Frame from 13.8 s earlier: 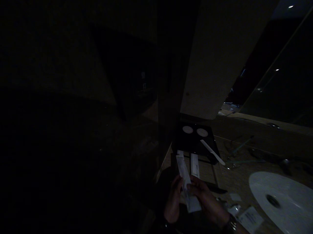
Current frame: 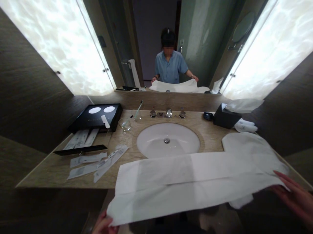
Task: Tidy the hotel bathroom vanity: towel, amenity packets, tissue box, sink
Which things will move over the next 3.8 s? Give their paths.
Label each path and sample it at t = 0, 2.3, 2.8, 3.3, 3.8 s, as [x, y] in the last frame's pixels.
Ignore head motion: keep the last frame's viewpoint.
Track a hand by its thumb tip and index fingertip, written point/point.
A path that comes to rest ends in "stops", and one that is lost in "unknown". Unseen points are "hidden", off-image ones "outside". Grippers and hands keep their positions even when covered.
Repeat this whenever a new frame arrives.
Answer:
white towel: [196, 182] [192, 169] [194, 175] [202, 180] [187, 166]
left hand: [113, 206]/[109, 199] [130, 159]/[131, 158] [121, 188]/[122, 184] [135, 203]/[135, 202] [127, 166]/[121, 164]

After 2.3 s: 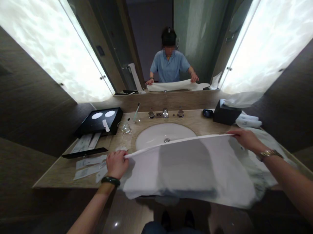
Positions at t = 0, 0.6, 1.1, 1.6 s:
white towel: [188, 169] [189, 176] [200, 180] [181, 167]
left hand: [126, 161]/[128, 160] [119, 189]/[121, 185] [133, 204]/[133, 203] [123, 168]/[118, 166]

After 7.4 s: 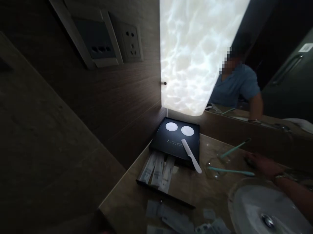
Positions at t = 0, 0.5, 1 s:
white comb: [192, 156] [188, 152] [172, 212]
right hand: [250, 160]/[244, 156] [194, 170]/[187, 159] [196, 225]/[184, 219]

